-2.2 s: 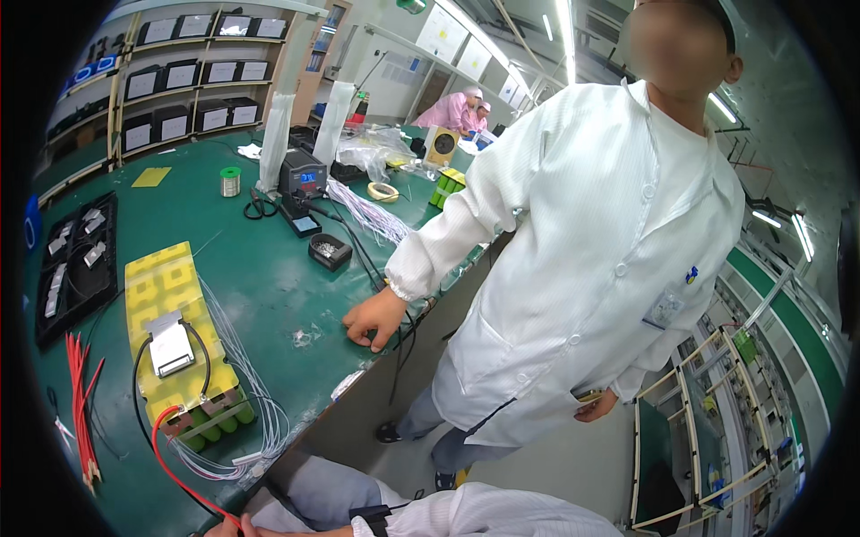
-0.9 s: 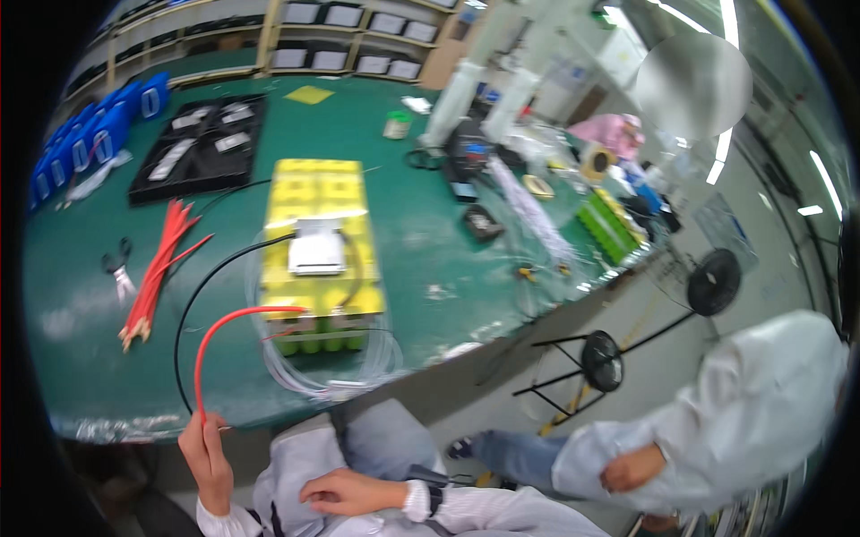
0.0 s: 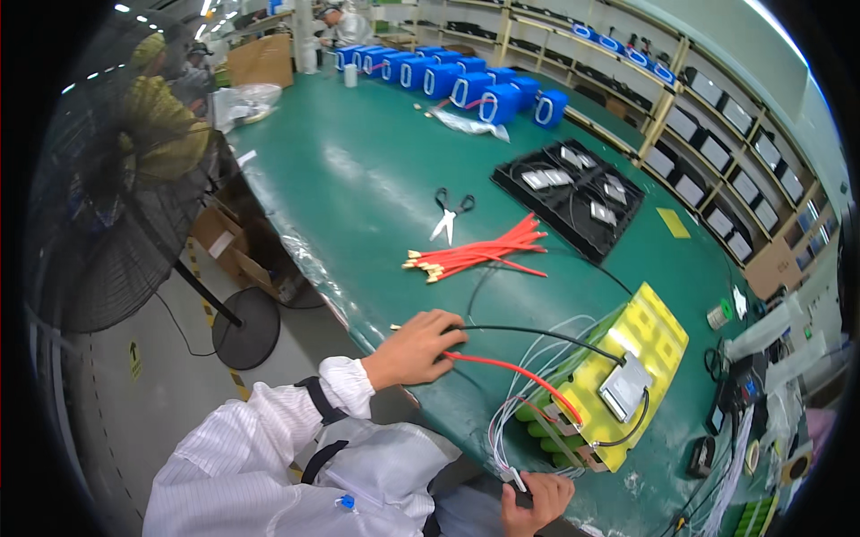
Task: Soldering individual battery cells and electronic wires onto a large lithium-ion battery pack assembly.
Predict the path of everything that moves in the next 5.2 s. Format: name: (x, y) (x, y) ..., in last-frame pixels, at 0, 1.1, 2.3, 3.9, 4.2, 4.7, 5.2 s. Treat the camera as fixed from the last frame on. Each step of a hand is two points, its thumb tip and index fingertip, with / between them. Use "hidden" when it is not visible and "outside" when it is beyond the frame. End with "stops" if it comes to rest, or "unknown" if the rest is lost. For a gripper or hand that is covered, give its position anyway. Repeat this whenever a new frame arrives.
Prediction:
left hand: (447, 362)/(464, 340) (447, 361)/(463, 344) (437, 356)/(451, 342) stops

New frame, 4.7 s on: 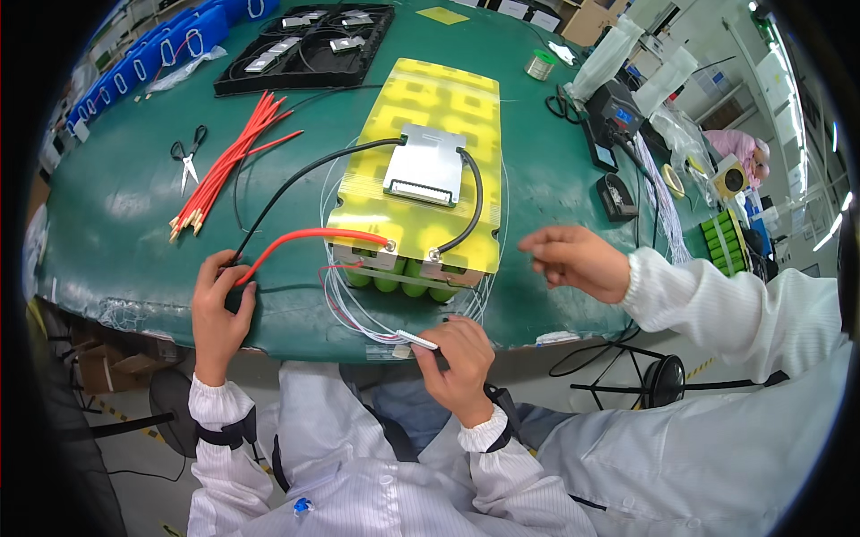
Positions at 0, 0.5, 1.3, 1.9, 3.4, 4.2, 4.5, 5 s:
left hand: (247, 288)/(244, 272) (245, 287)/(242, 273) (243, 287)/(242, 273) (321, 290)/(310, 205) (380, 284)/(378, 203) (275, 198)/(283, 128) (314, 102)/(318, 83) (453, 98)/(438, 90)
right hand: (418, 342)/(424, 339) (416, 342)/(423, 341) (415, 344)/(422, 339) (471, 274)/(505, 218) (479, 254)/(466, 240) (550, 301)/(529, 285) (550, 298)/(529, 312) (435, 414)/(423, 412)

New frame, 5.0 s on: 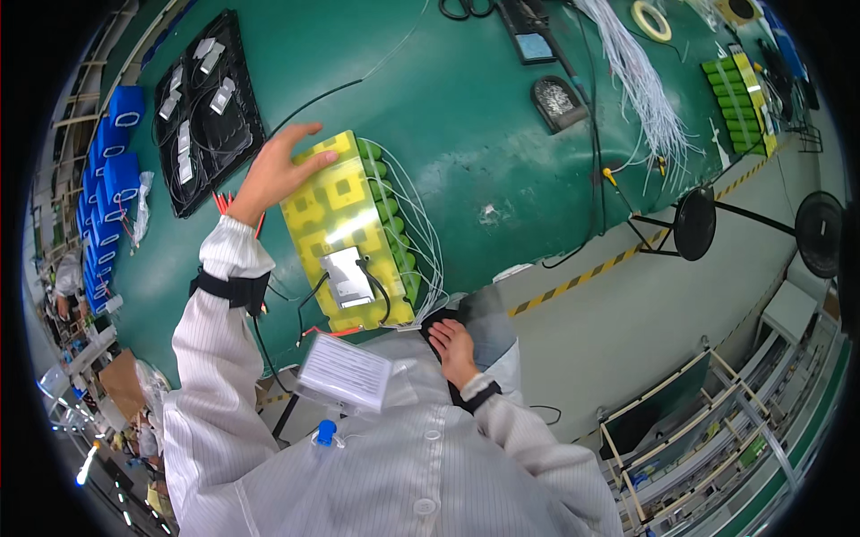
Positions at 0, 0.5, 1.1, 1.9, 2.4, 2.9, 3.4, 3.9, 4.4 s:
yellow-green battery pack with red lead and white wires: (345, 231) (351, 235) (368, 275) (353, 268) (346, 264) (373, 294) (373, 295) (396, 319) (598, 404)
left hand: (331, 154)/(317, 126) (344, 148)/(328, 140) (341, 188)/(326, 189) (315, 181)/(322, 181) (291, 191)/(311, 193) (307, 223)/(329, 226) (325, 202)/(346, 221) (339, 230)/(366, 249) (635, 321)/(626, 335)
right hand: (453, 323)/(447, 321) (432, 316)/(426, 311) (445, 320)/(418, 307) (400, 308)/(402, 300) (422, 287)/(407, 276) (452, 305)/(428, 290) (457, 314)/(436, 296) (468, 315)/(451, 297) (601, 390)/(597, 369)

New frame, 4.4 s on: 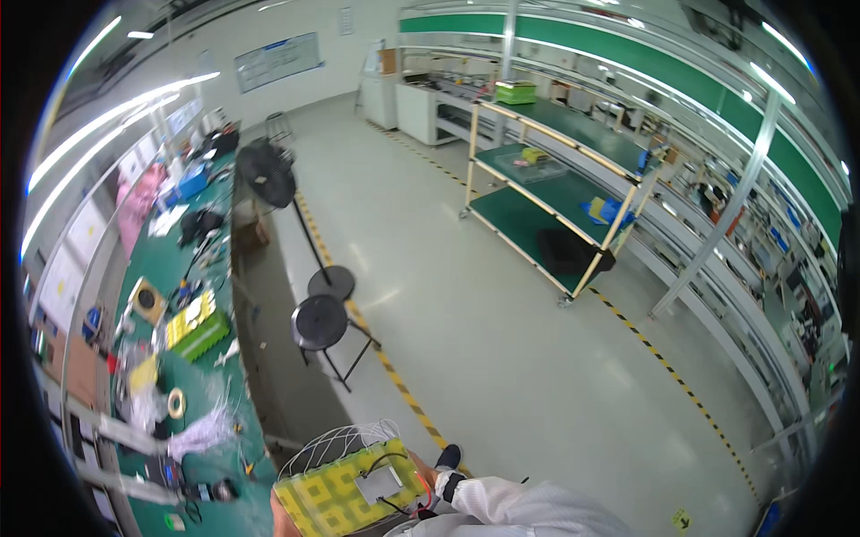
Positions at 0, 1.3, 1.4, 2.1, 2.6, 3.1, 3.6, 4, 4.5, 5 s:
yellow-green battery pack with red lead and white wires: (352, 491) (606, 121) (609, 120) (617, 133) (618, 140) (619, 129) (624, 126) (625, 129) (631, 141) (622, 129)
left hand: (279, 480)/(296, 479) (595, 123)/(601, 128) (599, 123)/(605, 128) (620, 154)/(628, 158) (622, 164)/(628, 168) (621, 143)/(622, 156) (625, 138)/(629, 149) (632, 139)/(636, 150) (636, 144)/(640, 159) (596, 128)/(597, 133)
right hand: (393, 452)/(382, 455) (613, 191)/(604, 180) (614, 191)/(606, 180) (612, 181)/(612, 177) (611, 183)/(608, 175) (582, 168)/(602, 180) (588, 163)/(612, 167) (594, 161)/(617, 165) (608, 166)/(631, 165) (546, 243)/(550, 248)

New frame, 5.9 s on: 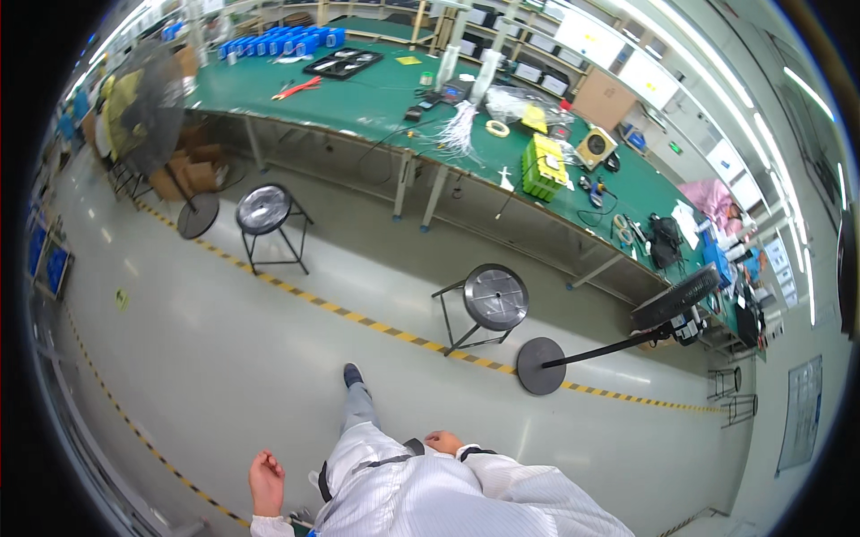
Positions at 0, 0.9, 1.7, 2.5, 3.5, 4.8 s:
yellow-green battery pack with bare metal tabs: (544, 166) (544, 166) (544, 166) (542, 165) (476, 125) (358, 91)
left hand: (261, 452)/(266, 453) (413, 153)/(415, 159) (505, 156)/(514, 143) (522, 159)/(530, 158) (460, 112)/(464, 90) (342, 91)/(359, 91)
right hand: (426, 441)/(425, 435) (496, 324)/(497, 327) (553, 219)/(551, 222) (554, 214)/(544, 205) (515, 176)/(499, 177) (361, 122)/(358, 121)

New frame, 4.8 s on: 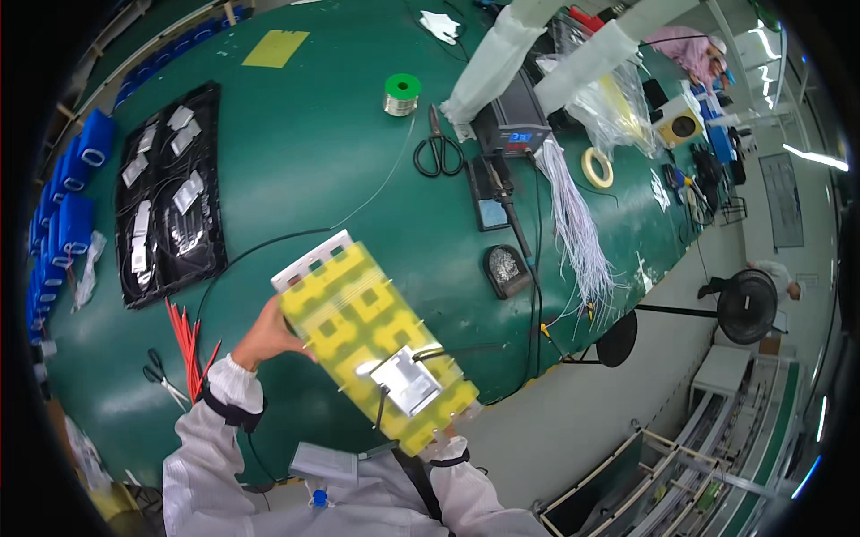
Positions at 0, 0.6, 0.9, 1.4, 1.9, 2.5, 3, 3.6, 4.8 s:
yellow-green battery pack with bare metal tabs: (378, 345) (354, 354) stops
white wire harness with flat connector: hidden hidden hidden (550, 170) (696, 312) (620, 495) (615, 473) (649, 467) (652, 488)
left hand: (322, 358)/(320, 286) (291, 354)/(273, 296) (275, 445)/(269, 447) (439, 510)/(432, 506) (564, 476)/(564, 456) (611, 499)/(625, 492) (603, 486)/(608, 475) (645, 480)/(639, 474) (642, 498)/(643, 499)
right hand: (451, 382)/(418, 364) (446, 387)/(444, 373) (588, 246)/(586, 240) (549, 175)/(553, 170) (699, 336)/(686, 284) (616, 501)/(635, 476) (616, 473)/(609, 468) (649, 465)/(645, 460) (651, 490)/(647, 483)

